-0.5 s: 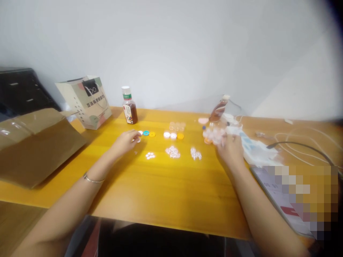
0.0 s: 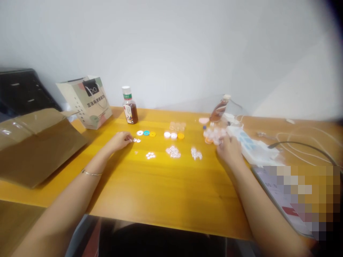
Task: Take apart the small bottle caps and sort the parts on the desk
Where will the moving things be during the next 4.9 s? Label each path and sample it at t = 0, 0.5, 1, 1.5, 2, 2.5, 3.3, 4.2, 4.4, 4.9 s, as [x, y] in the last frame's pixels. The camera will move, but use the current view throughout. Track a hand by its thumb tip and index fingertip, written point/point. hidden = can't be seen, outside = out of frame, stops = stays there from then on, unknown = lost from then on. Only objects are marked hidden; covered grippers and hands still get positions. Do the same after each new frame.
round white cap: hidden hidden [183, 167] [173, 172] [171, 170] [174, 172] stops
left hand: [131, 140]/[132, 140] [136, 137]/[138, 134] [172, 170]/[173, 160] [175, 177]/[173, 170] [175, 179]/[170, 170] [170, 178]/[168, 175] [170, 178]/[170, 176] [170, 176]/[170, 171] stops
right hand: [220, 145]/[220, 139] [216, 149]/[217, 151] [183, 155]/[187, 161] [170, 168]/[175, 160] [170, 167]/[178, 169] [168, 172]/[181, 176] [168, 173]/[179, 176] [173, 173]/[175, 154] [174, 173]/[174, 155] [174, 173]/[173, 157]

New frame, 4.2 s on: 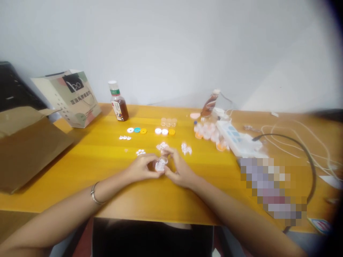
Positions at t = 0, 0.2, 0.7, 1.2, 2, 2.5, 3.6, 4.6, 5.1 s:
clear plastic cover: [162, 163] [163, 163] [163, 164] [164, 164] [162, 156] [161, 162] [158, 122] stops
small white plastic insert: hidden hidden hidden hidden hidden hidden [160, 166] [160, 160] [152, 148]
left hand: [160, 172]/[160, 167] [160, 172]/[160, 168] [159, 173]/[160, 169] [159, 174]/[159, 170] [160, 168]/[161, 158] [160, 168]/[166, 157] [157, 123]/[158, 118] [160, 158]/[162, 158] [153, 151]/[156, 144]
right hand: [162, 169]/[163, 150] [163, 168]/[163, 151] [162, 169]/[162, 153] [161, 169]/[161, 162] [158, 172]/[159, 159] [156, 175]/[157, 166] [158, 177]/[162, 165] [157, 173]/[157, 168] [161, 178]/[156, 166]

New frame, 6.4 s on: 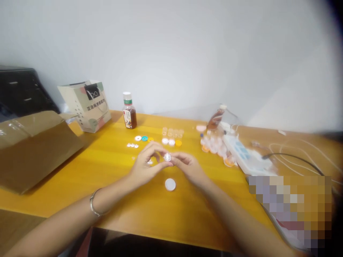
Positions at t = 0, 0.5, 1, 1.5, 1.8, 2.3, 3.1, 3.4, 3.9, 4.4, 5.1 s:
small white plastic insert: [168, 157] [169, 167] [169, 168] [171, 170] [171, 169] [181, 155] [176, 160] [171, 165] [170, 168] [171, 167] [170, 162]
left hand: [170, 164]/[167, 157] [167, 171]/[172, 164] [165, 170]/[170, 165] [165, 172]/[171, 167] [166, 172]/[172, 165] [161, 163]/[166, 156] [165, 165]/[172, 158] [168, 169]/[169, 161] [167, 167]/[168, 174] [168, 166]/[170, 173] [166, 169]/[171, 156]
right hand: [170, 160]/[166, 160] [171, 165]/[167, 163] [170, 168]/[165, 164] [171, 169]/[167, 170] [172, 168]/[169, 169] [181, 155]/[179, 155] [175, 161]/[174, 162] [172, 167]/[170, 163] [171, 167]/[173, 171] [172, 163]/[173, 167] [170, 164]/[172, 162]

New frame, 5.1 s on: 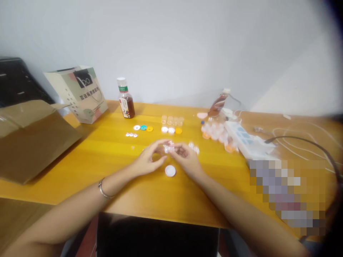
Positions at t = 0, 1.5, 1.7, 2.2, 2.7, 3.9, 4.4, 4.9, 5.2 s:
round white cap: [170, 171] [170, 171] [170, 171] [170, 171] [170, 171] [170, 171] [170, 171] [171, 171] [181, 147]
small white plastic insert: [169, 149] [175, 149] [177, 145] hidden hidden [202, 147] [202, 151] stops
left hand: [166, 156]/[170, 143] [165, 156]/[167, 155] [162, 152]/[164, 149] [163, 151]/[165, 148] [162, 150]/[164, 147] [169, 164]/[170, 158] [169, 179]/[170, 168] [170, 178]/[168, 170] [168, 178]/[169, 171]
right hand: [169, 151]/[171, 149] [175, 146]/[177, 150] [176, 145]/[177, 146] [167, 147]/[166, 146] [174, 150]/[176, 155] [205, 146]/[208, 149] [200, 144]/[206, 149] [171, 179]/[174, 171] [182, 151]/[183, 147]

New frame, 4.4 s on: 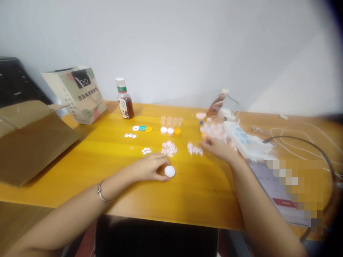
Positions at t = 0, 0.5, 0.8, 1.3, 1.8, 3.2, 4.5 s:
round white cap: [169, 171] [170, 171] [180, 147] [185, 132] stops
left hand: [168, 179]/[169, 169] [169, 178]/[168, 171] [168, 178]/[168, 171] [168, 178]/[169, 171] [168, 178]/[169, 171] [169, 173]/[168, 173] [147, 146]/[148, 148]
right hand: [199, 144]/[205, 149] [171, 180]/[174, 172] [181, 151]/[182, 147] [185, 135]/[186, 134] [184, 136]/[186, 136] [172, 179]/[171, 172] [173, 178]/[171, 171]

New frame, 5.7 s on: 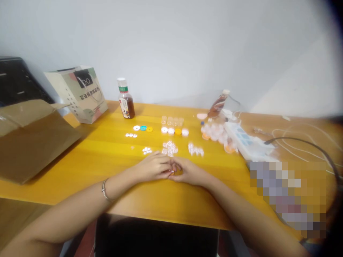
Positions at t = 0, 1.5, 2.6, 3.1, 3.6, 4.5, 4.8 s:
left hand: [172, 173]/[172, 171] [155, 157]/[152, 156] [166, 171]/[168, 172] [169, 170]/[167, 171] [169, 165]/[168, 166] [132, 149]/[131, 151] [149, 148]/[144, 152]

